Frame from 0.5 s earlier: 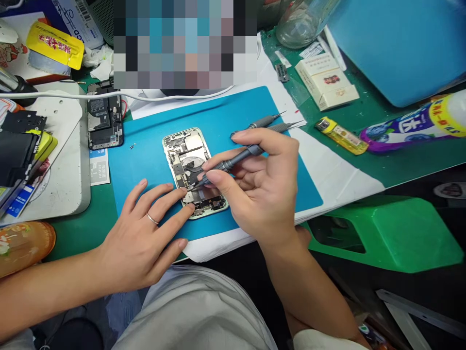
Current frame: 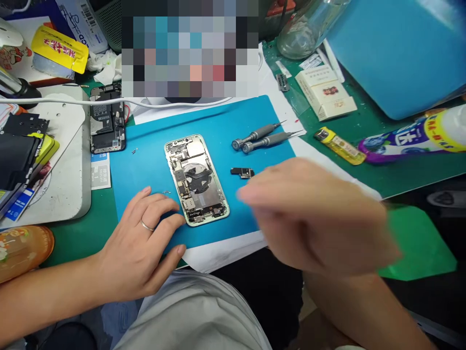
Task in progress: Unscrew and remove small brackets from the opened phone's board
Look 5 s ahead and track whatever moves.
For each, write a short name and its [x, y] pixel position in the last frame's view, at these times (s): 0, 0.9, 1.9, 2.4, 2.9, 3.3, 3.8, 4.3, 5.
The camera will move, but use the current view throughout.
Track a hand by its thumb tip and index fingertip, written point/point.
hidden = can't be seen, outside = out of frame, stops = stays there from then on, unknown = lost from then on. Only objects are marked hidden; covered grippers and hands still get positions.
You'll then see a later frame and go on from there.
left hand: [178, 244]/[185, 225] [178, 237]/[194, 215] [174, 241]/[185, 222] [174, 243]/[190, 217] [174, 242]/[191, 208] [174, 242]/[191, 209] [177, 244]/[190, 217] [177, 245]/[189, 212] [179, 243]/[189, 211]

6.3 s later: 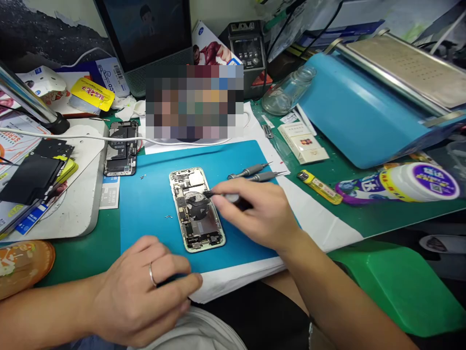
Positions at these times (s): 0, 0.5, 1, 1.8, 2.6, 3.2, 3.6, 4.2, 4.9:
grey precision screwdriver: [234, 198] [231, 199] [228, 199] [252, 257] [306, 221] [308, 231] [243, 233] [221, 228] [226, 240]
small square silver metal bracket: [207, 194] [153, 203] [154, 195] stops
left hand: [178, 291]/[202, 279] [186, 299]/[195, 283] [180, 284]/[194, 263] [181, 277]/[196, 248] [182, 277]/[197, 253] [181, 275]/[196, 247] [183, 276]/[196, 248] [184, 280]/[194, 250] [183, 280]/[194, 251]
right hand: [214, 196]/[211, 201] [162, 198]/[167, 201] [216, 206]/[203, 185] [228, 251]/[223, 237] [285, 222]/[297, 201] [294, 231]/[341, 212] [226, 239]/[247, 208] [206, 233]/[238, 205] [204, 235]/[227, 218]

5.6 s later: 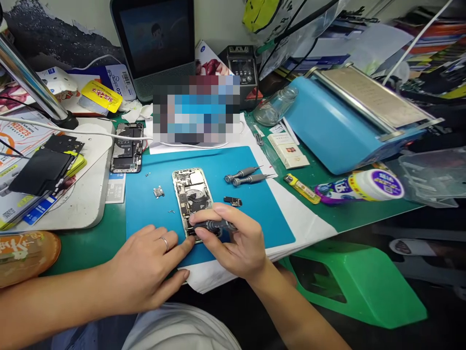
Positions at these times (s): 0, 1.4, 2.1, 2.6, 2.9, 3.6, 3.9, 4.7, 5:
grey precision screwdriver: [213, 226] [201, 237] [205, 230] [204, 233] [204, 233] [206, 228] [206, 228] [216, 218] [222, 216]
left hand: [186, 270]/[194, 245] [187, 271]/[188, 252] [187, 270]/[183, 255] [186, 268]/[180, 256] [186, 269]/[181, 257] [186, 270]/[181, 257] [186, 269]/[181, 256] [188, 270]/[195, 241] [187, 272]/[194, 241]
right hand: [200, 230]/[215, 207] [190, 236]/[197, 221] [199, 228]/[202, 210] [188, 231]/[199, 213] [188, 232]/[201, 212] [192, 228]/[206, 209] [188, 228]/[206, 208] [203, 223]/[220, 194] [209, 220]/[229, 188]

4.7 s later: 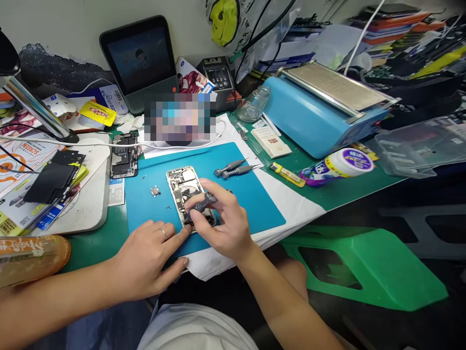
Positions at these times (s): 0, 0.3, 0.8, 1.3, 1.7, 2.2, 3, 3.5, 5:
grey precision screwdriver: [202, 204] [208, 202] [207, 203] [210, 203] [216, 204] [261, 206] [211, 236] [211, 231] [208, 233]
left hand: [188, 258]/[192, 232] [187, 260]/[191, 232] [180, 254]/[194, 235] [182, 255]/[194, 229] [184, 255]/[193, 231] [183, 256]/[190, 245] [186, 256]/[195, 235] stops
right hand: [194, 212]/[201, 181] [200, 209]/[209, 177] [199, 208]/[205, 178] [202, 209]/[211, 179] [208, 208]/[223, 179] [243, 211]/[269, 180] [204, 227]/[194, 220] [205, 222]/[195, 220] [203, 219]/[200, 225]

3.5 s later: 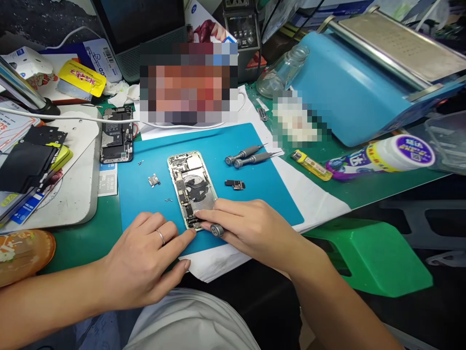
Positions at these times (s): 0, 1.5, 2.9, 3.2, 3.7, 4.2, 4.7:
left hand: [186, 259]/[196, 234] [184, 256]/[194, 231] [186, 258]/[200, 228] [192, 268]/[202, 231] [184, 254]/[199, 227] stops
right hand: [210, 219]/[198, 216] [207, 215]/[203, 222] [207, 214]/[199, 218] [211, 211]/[201, 219] stops

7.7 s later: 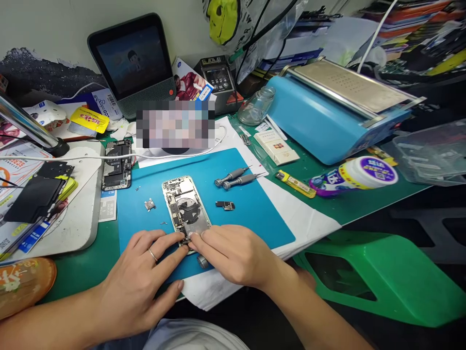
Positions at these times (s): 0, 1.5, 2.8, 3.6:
grey precision screwdriver: [204, 262] [205, 263] [209, 265] [246, 217]
right hand: [193, 241]/[197, 243] [193, 240]/[197, 244] [196, 243]/[196, 238] [235, 204]/[233, 201]

